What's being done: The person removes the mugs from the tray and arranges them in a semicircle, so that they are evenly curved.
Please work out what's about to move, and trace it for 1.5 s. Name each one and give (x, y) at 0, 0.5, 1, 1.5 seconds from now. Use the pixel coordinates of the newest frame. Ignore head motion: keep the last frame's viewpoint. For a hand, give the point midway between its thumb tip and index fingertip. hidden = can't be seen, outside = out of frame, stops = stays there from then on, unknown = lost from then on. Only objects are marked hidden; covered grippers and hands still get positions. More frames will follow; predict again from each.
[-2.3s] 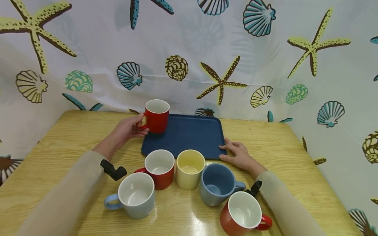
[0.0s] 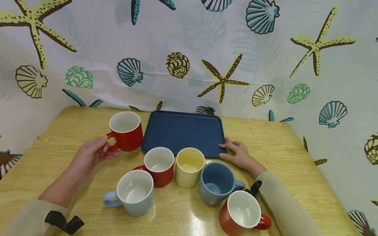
red mug with white interior: (126, 131) (113, 144) (102, 156) (94, 169)
left hand: (106, 142) (91, 157) (80, 170) (72, 182)

